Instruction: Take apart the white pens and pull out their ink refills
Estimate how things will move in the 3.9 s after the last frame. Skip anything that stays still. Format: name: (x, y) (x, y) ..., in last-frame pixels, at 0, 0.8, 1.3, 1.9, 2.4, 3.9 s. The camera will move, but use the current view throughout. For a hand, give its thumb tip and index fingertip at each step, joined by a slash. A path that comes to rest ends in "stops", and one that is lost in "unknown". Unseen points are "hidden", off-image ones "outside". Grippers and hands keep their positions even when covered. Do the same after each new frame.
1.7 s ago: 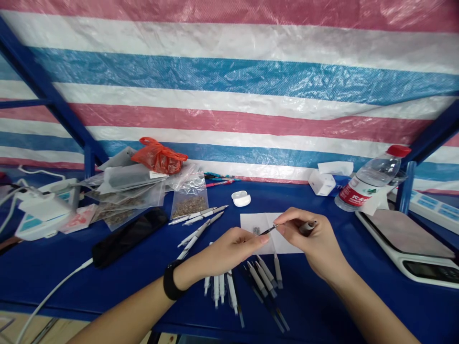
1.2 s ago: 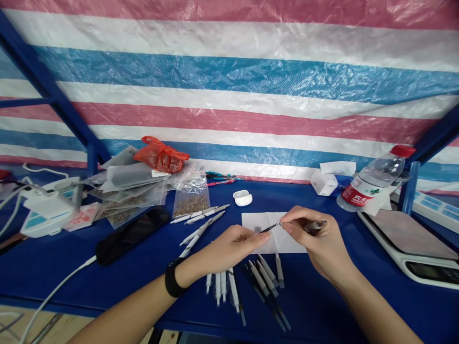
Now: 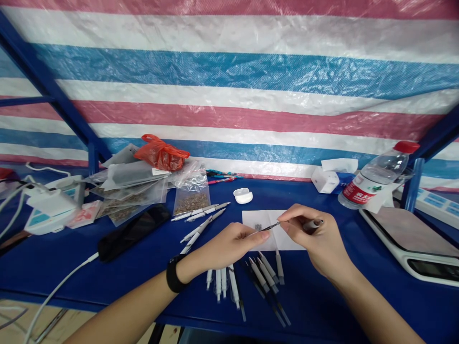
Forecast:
white pen barrel with refill: (261, 231) (259, 231) (255, 235) (257, 232) (260, 230) (253, 222)
grey pen grip section: (313, 225) (313, 224) (305, 227) (302, 214) (299, 211) (273, 215)
right hand: (279, 223)/(278, 225) (280, 222)/(280, 226) (274, 229)/(273, 231) (301, 198)/(292, 210) (299, 203)/(294, 212) (270, 218)/(273, 218)

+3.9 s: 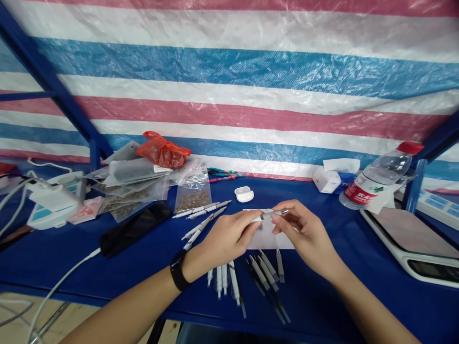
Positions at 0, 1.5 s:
grey pen grip section: (275, 214) (273, 223)
left hand: (258, 223)/(267, 217) (265, 228)/(260, 228)
right hand: (273, 216)/(275, 216) (274, 211)/(288, 238)

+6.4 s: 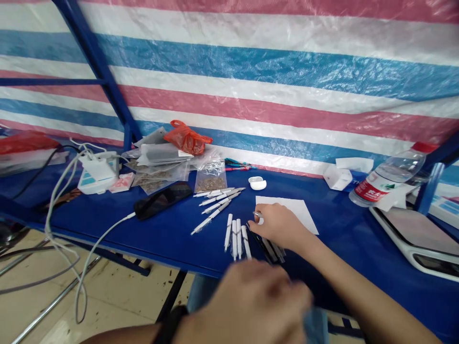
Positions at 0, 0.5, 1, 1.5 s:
white pen barrel: (228, 231) (230, 223) (229, 223) (245, 211)
grey pen grip section: (258, 216) (255, 223) (255, 203) (285, 178)
thin black ink refill: (258, 240) (257, 229) (251, 204) (264, 190)
right hand: (252, 222)/(258, 224) (250, 225)/(256, 230) (248, 210)/(257, 213) (271, 173)/(279, 186)

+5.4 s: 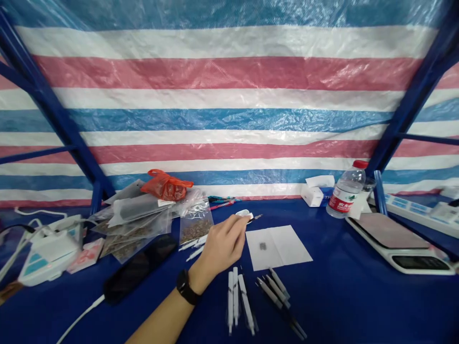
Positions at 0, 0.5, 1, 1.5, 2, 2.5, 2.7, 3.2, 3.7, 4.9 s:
white pen barrel: (247, 222) (245, 224) (247, 229) (247, 231) (248, 233) (252, 233) stops
grey pen grip section: hidden (275, 227) (275, 233) (272, 234) (272, 233) (288, 218) stops
thin black ink refill: (257, 217) (256, 219) (258, 225) (256, 230) (255, 230) (261, 229) stops
left hand: (242, 227)/(251, 219) (240, 229)/(248, 224) (242, 233)/(251, 230) (244, 236)/(252, 232) (245, 236)/(253, 232) (253, 233)/(247, 244) (254, 234)/(249, 246) stops

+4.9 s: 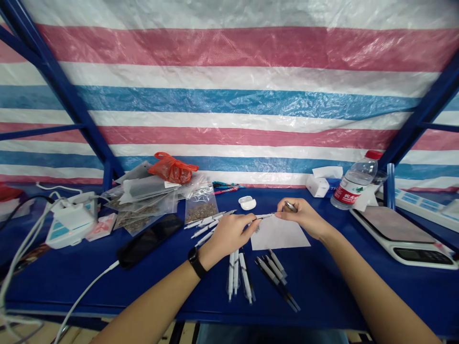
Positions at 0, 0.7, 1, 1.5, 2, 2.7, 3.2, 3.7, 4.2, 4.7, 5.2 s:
grey pen grip section: (290, 206) (283, 211) (284, 211) (286, 207) (285, 204) (291, 199) (283, 206) (300, 252) (291, 234) (281, 215) (278, 202)
thin black ink refill: (263, 217) (262, 218) (267, 216) (269, 218) (269, 218) (272, 225) (271, 216) hidden hidden hidden hidden
left hand: (257, 221)/(252, 231) (258, 224)/(264, 217) (256, 225)/(269, 215) (254, 225)/(270, 216) (258, 223)/(269, 214) (261, 230)/(276, 222) (256, 224)/(270, 215) (254, 224)/(268, 214) (248, 217)/(261, 205) (248, 217)/(261, 206) (251, 220)/(264, 209)
right hand: (270, 215)/(280, 217) (264, 218)/(274, 220) (264, 217)/(274, 217) (270, 208)/(271, 211) (277, 196)/(278, 210) (284, 197)/(294, 210) (282, 194)/(279, 204) (265, 208)/(266, 209) (275, 240)/(277, 244) (277, 226)/(280, 223) (280, 198)/(286, 202)

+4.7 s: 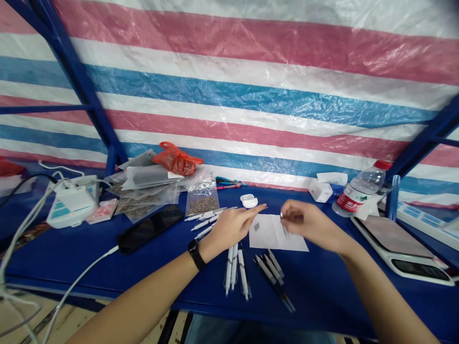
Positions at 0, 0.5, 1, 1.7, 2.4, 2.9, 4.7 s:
white pen barrel: hidden hidden (260, 213) (259, 215) (261, 218) (259, 215) (247, 208)
grey pen grip section: (285, 217) (282, 204) (279, 204) (272, 212) (271, 217) (270, 213) (254, 205)
left hand: (250, 216)/(264, 206) (252, 219)/(266, 209) (253, 219)/(266, 210) (256, 220)/(262, 213) (259, 223)/(261, 217) (258, 219)/(256, 221) (249, 207)/(245, 216)
right hand: (280, 228)/(282, 225) (284, 199)/(289, 204) (283, 200)/(287, 203) (275, 210)/(280, 209) (270, 207)/(273, 222) (266, 216)/(266, 214) (257, 208)/(253, 212)

